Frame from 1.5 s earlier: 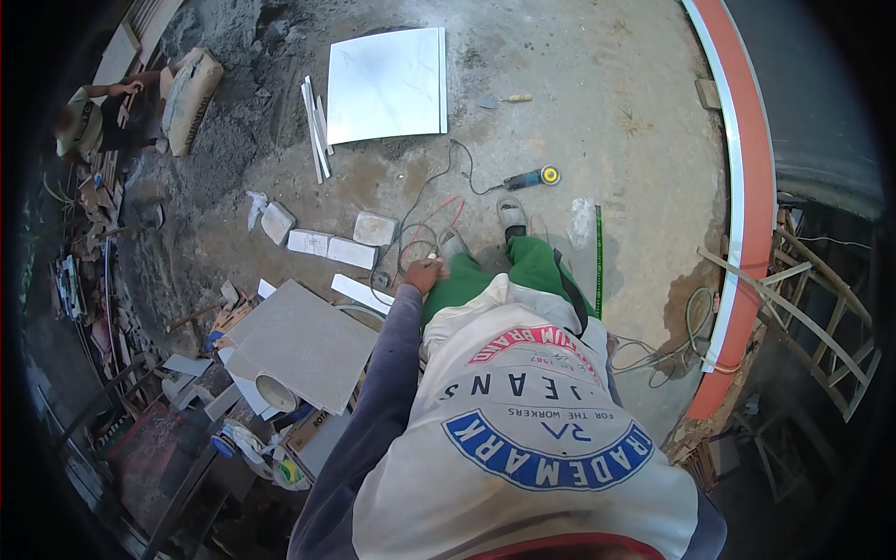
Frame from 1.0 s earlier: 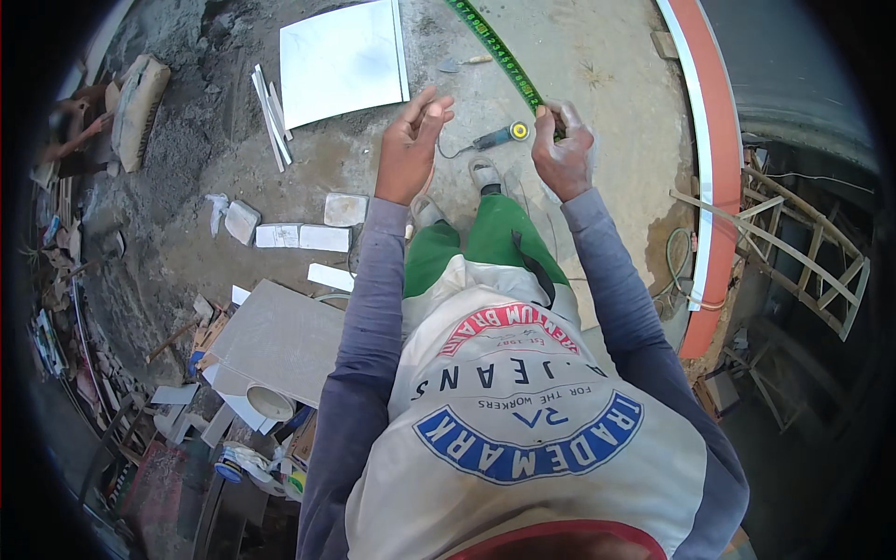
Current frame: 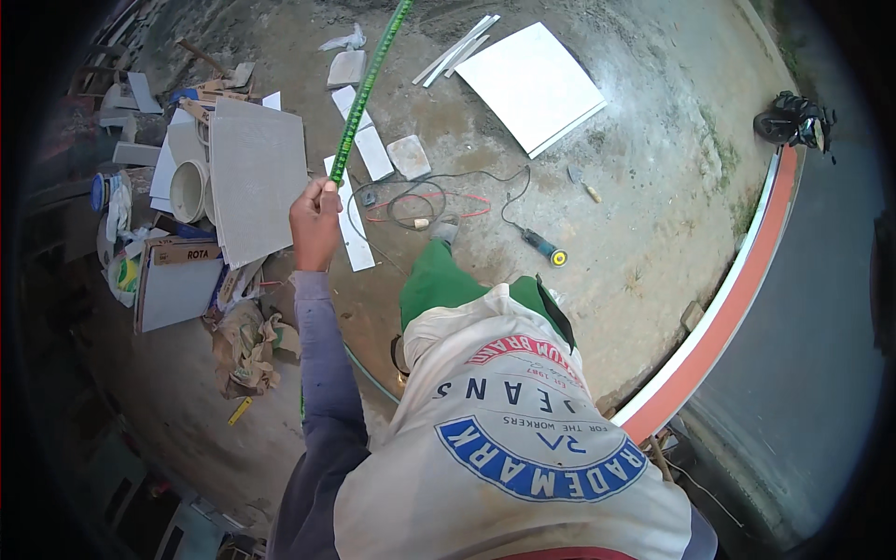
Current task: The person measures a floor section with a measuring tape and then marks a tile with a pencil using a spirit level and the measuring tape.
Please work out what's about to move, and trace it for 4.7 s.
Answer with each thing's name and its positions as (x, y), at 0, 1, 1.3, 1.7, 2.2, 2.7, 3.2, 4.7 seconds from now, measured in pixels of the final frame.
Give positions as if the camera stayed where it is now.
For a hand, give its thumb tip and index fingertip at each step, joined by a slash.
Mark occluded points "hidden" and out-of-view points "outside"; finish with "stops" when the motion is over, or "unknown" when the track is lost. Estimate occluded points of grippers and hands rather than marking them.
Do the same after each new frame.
green measuring tape strip: (337, 171) (256, 494) (312, 533) (414, 500) (342, 488) (284, 476) (273, 487) (248, 468)
yellow spirit level: (239, 410) (239, 410) (239, 410) (239, 410) (239, 410) (239, 410) (239, 410) (242, 452)
left hand: (335, 187)/(343, 188) (416, 544)/(411, 534) outside (416, 502)/(419, 500) (342, 489)/(349, 485) (292, 487)/(298, 483) (271, 488)/(276, 487) (250, 472)/(255, 472)
right hand: (558, 355)/(557, 358) (552, 335)/(554, 334) (478, 368)/(481, 367) (450, 375)/(456, 376) (274, 353)/(279, 352) (244, 397)/(247, 394) (234, 415)/(235, 412) (246, 460)/(248, 455)

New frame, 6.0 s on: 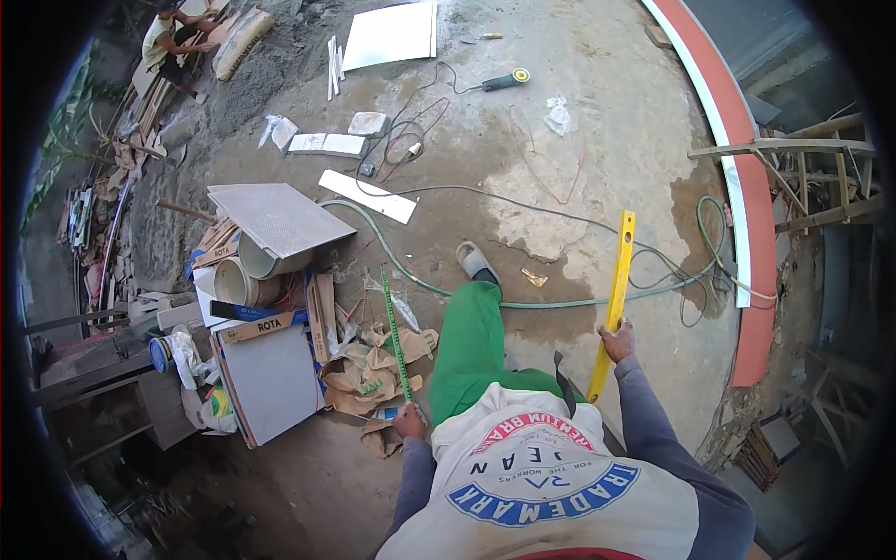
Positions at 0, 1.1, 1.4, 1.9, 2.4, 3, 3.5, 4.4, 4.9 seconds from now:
green measuring tape strip: (407, 393) (366, 95) (362, 64) (314, 37) (318, 35) (345, 69) (345, 75) stops
yellow spirit level: (615, 311) (560, 50) (547, 21) (512, 45) outside (412, 10) (401, 18) (402, 20) (412, 21)
left hand: (406, 399)/(414, 405) (369, 93)/(373, 106) (359, 63)/(366, 71) (312, 36)/(316, 43) (314, 34)/(315, 41) (343, 68)/(345, 73) (343, 76)/(343, 80) stops
right hand: (599, 328)/(617, 320) (553, 56)/(565, 62) (537, 29)/(553, 32) (500, 61)/(514, 68) outside (417, 14)/(420, 11) (408, 22)/(411, 18) (412, 25)/(413, 24) (419, 29)/(420, 27)

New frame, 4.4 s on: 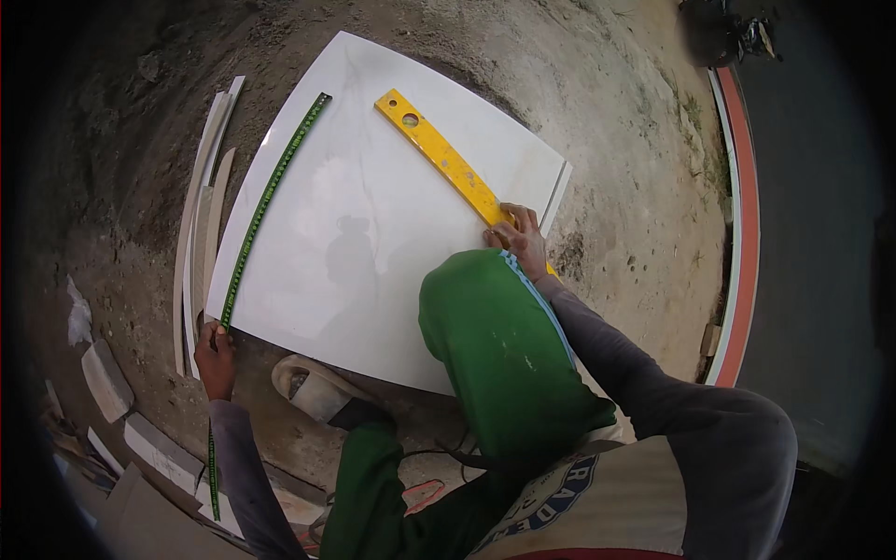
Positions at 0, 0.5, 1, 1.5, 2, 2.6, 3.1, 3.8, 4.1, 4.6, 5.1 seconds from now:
yellow spirit level: (475, 192) (512, 206) (598, 237) (483, 287) stops
small pencil stub: hidden hidden hidden hidden (453, 188) hidden hidden hidden (296, 105) (309, 99) (314, 106)
right hand: (489, 237)/(495, 231) (498, 265)/(503, 260) (552, 279)/(555, 263) (558, 251)/(559, 251) (453, 192)/(458, 194) (276, 191)/(276, 187) (268, 193)/(269, 189) (268, 186)/(267, 183) (295, 108)/(303, 109) (310, 95)/(316, 101) (317, 103)/(323, 105)

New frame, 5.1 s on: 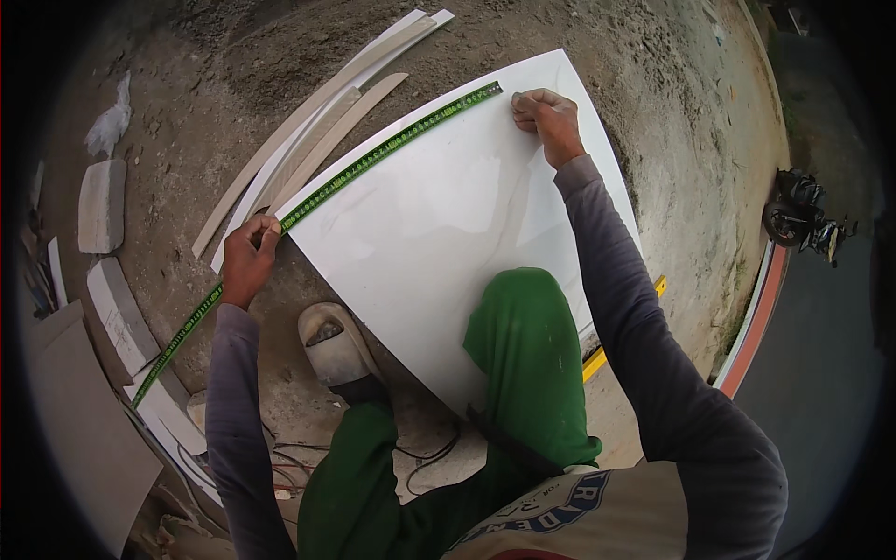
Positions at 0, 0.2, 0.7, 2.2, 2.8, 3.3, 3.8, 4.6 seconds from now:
green measuring tape strip: (294, 217) (299, 213) (302, 211) (298, 214) (301, 212) (302, 210) (299, 214) (247, 248)
small pencil stub: (515, 99) (524, 103) (528, 102) (507, 86) (514, 86) (517, 87) (514, 88) (546, 224)
left hand: (278, 225)/(280, 226) (280, 224)/(282, 221) (281, 222)/(283, 222) (278, 224)/(278, 225) (282, 225)/(284, 223) (284, 220)/(283, 219) (281, 222)/(281, 221) (233, 268)/(235, 271)
right hand: (521, 100)/(522, 104) (527, 102)/(526, 105) (527, 101)/(526, 103) (508, 86)/(510, 89) (512, 84)/(515, 86) (514, 85)/(518, 85) (513, 86)/(519, 87) (550, 231)/(551, 233)

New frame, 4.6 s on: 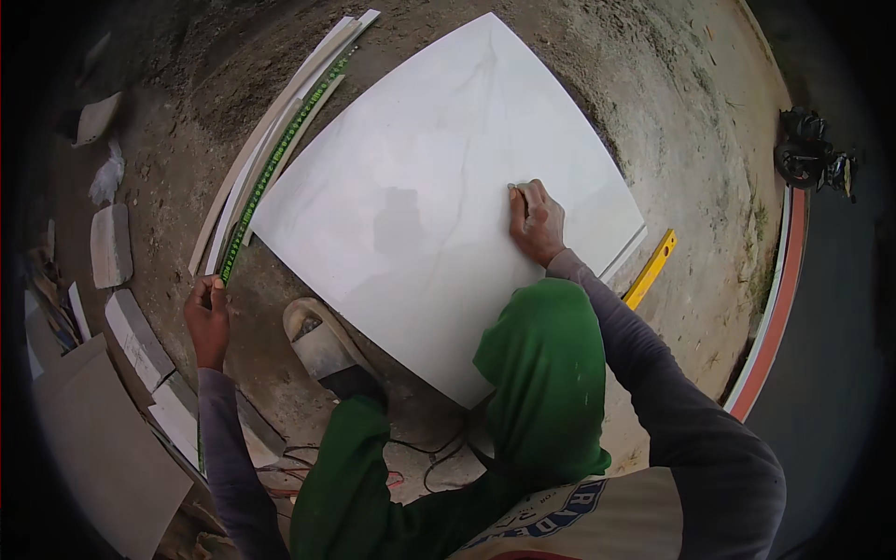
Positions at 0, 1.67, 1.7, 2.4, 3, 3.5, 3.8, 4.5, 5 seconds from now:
green measuring tape strip: (230, 260) (462, 389) stops
small pencil stub: (512, 186) hidden hidden (590, 243) (594, 239) (594, 240) stops
left hand: (219, 279)/(223, 283) (451, 400)/(451, 401) stops
right hand: (518, 193)/(520, 194) (640, 232)/(635, 232) (638, 235)/(633, 236) (586, 249)/(591, 239) (591, 247)/(596, 235) (590, 249)/(597, 237) (590, 250)/(596, 238) (591, 251)/(597, 239) (598, 255)/(603, 244)

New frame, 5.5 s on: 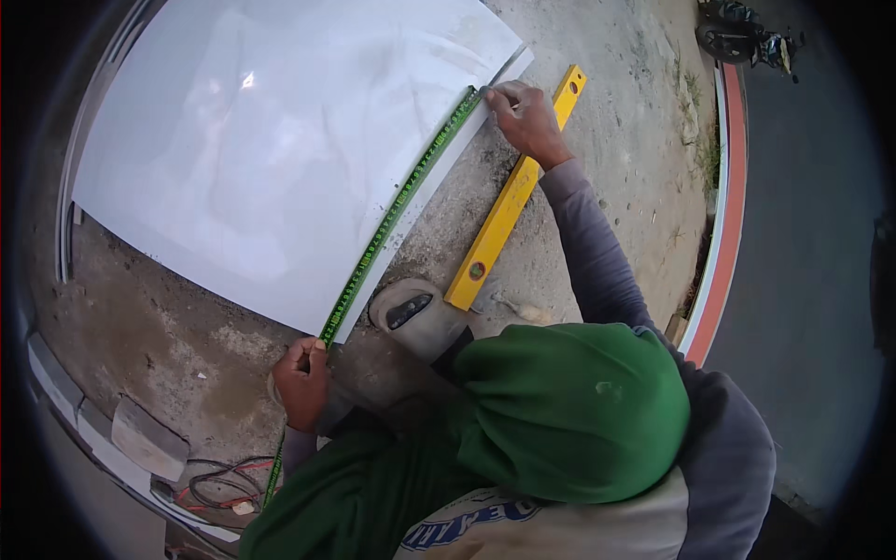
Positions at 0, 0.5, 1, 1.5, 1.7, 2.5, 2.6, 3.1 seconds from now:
small pencil stub: (484, 90) (467, 86) (470, 87) (466, 87) (468, 88) (468, 88) (471, 91) (461, 81)
right hand: (489, 94)/(490, 91) (477, 88)/(478, 90) (481, 91)/(483, 92) (479, 93)/(480, 96) (479, 91)/(478, 93) (478, 91)/(479, 92) (480, 95)/(480, 95) (472, 85)/(473, 86)

